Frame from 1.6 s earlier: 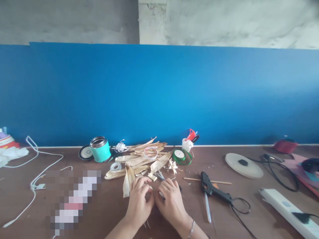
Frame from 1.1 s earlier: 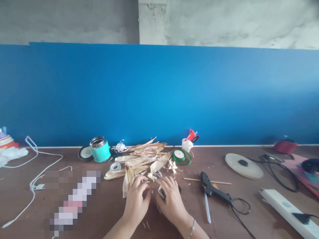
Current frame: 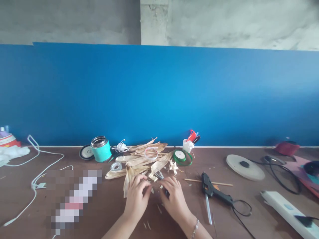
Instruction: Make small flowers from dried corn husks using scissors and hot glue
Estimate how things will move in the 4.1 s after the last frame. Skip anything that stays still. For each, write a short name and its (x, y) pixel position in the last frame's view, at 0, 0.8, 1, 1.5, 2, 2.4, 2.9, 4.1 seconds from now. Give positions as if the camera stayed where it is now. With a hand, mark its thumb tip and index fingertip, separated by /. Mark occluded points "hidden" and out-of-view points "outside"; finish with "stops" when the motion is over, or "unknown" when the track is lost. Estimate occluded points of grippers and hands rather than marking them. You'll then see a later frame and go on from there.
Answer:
small corn husk piece: (152, 185) (151, 185) (149, 183) (142, 177) (142, 177) (152, 187) stops
left hand: (148, 186)/(150, 188) (147, 189)/(155, 187) (142, 186)/(151, 184) (135, 181)/(143, 178) (135, 181)/(143, 179) (147, 191)/(152, 186) (147, 188)/(149, 192) (147, 191)/(150, 193)
right hand: (163, 189)/(158, 189) (166, 195)/(162, 198) (157, 204)/(155, 208) (126, 232)/outside (125, 235)/(132, 237) (155, 185)/(157, 193) (157, 182)/(157, 189) (156, 192)/(153, 193)

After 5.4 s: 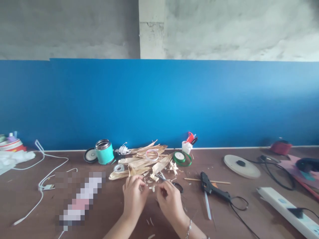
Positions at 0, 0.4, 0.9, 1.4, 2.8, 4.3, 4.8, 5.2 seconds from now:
small corn husk piece: (145, 185) (153, 187) (153, 189) (145, 184) (154, 187) (145, 181) (154, 185) (154, 187)
left hand: (144, 186)/(145, 190) (149, 187)/(151, 188) (148, 189)/(151, 193) (144, 185)/(146, 189) (153, 188)/(155, 191) (143, 183)/(146, 185) (150, 187)/(154, 190) (150, 188)/(153, 192)
right hand: (160, 188)/(158, 195) (158, 189)/(154, 192) (159, 191)/(156, 194) (169, 181)/(167, 184) (162, 190)/(159, 191) (163, 185)/(162, 190) (160, 187)/(156, 190) (160, 189)/(158, 193)

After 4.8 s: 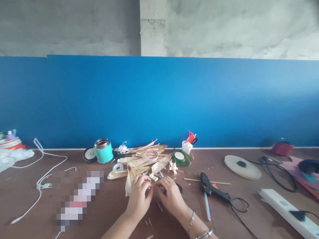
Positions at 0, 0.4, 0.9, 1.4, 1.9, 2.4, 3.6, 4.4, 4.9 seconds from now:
small corn husk piece: (153, 185) (153, 187) (151, 185) (148, 182) (147, 181) (155, 189) (155, 189) (154, 187) (153, 189)
left hand: (149, 187)/(153, 190) (150, 187)/(152, 191) (148, 185)/(150, 189) (145, 183)/(146, 184) (144, 184)/(148, 181) (153, 188)/(155, 191) (154, 188)/(154, 192) (151, 190)/(154, 193) (147, 188)/(149, 191)
right hand: (159, 187)/(156, 190) (160, 189)/(157, 192) (179, 174)/(175, 174) (173, 182)/(168, 181) (171, 179)/(168, 182) (159, 190)/(158, 194) (156, 188)/(158, 193) (160, 190)/(158, 194) (161, 188)/(160, 194)

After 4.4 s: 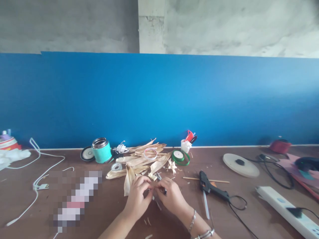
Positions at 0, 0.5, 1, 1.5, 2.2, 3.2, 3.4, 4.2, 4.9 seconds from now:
black-handled scissors: (165, 188) (165, 188) (165, 188) (165, 188) (165, 188) (165, 188) (165, 188) (166, 185) (149, 191)
small corn husk piece: (153, 187) (151, 188) (153, 184) (152, 185) (153, 183) (151, 184) (151, 188) (144, 178) (143, 178)
left hand: (150, 189)/(153, 192) (146, 187)/(148, 190) (150, 187)/(153, 190) (149, 187)/(152, 190) (149, 184)/(151, 185) (150, 185)/(153, 185) (153, 187)/(154, 189) (145, 178)/(145, 183) (144, 177)/(143, 181)
right hand: (159, 189)/(157, 193) (160, 187)/(159, 193) (158, 188)/(153, 188) (158, 187)/(156, 191) (158, 184)/(155, 185) (155, 185)/(156, 191) (154, 186)/(155, 194) (175, 194)/(171, 189) (147, 199)/(148, 197)

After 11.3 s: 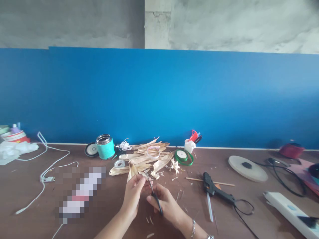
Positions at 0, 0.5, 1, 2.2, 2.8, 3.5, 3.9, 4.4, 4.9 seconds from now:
black-handled scissors: (153, 190) (153, 190) (153, 190) (153, 191) (153, 191) (159, 186) (161, 184) (161, 183) (172, 179)
small corn husk piece: (145, 175) (144, 175) (144, 176) (144, 176) (144, 176) (147, 179) (153, 187) stops
left hand: (147, 177)/(146, 182) (147, 176)/(146, 182) (147, 176)/(145, 182) (147, 178)/(145, 182) (147, 178)/(145, 182) (150, 181)/(147, 184) (154, 186)/(154, 190) (154, 186)/(152, 189) (147, 188)/(152, 185)
right hand: (147, 198)/(149, 196) (147, 197)/(149, 196) (147, 197)/(150, 196) (147, 199)/(151, 197) (147, 199)/(152, 199) (151, 192)/(154, 187) (155, 192)/(157, 185) (158, 190)/(158, 185) (173, 184)/(175, 180)

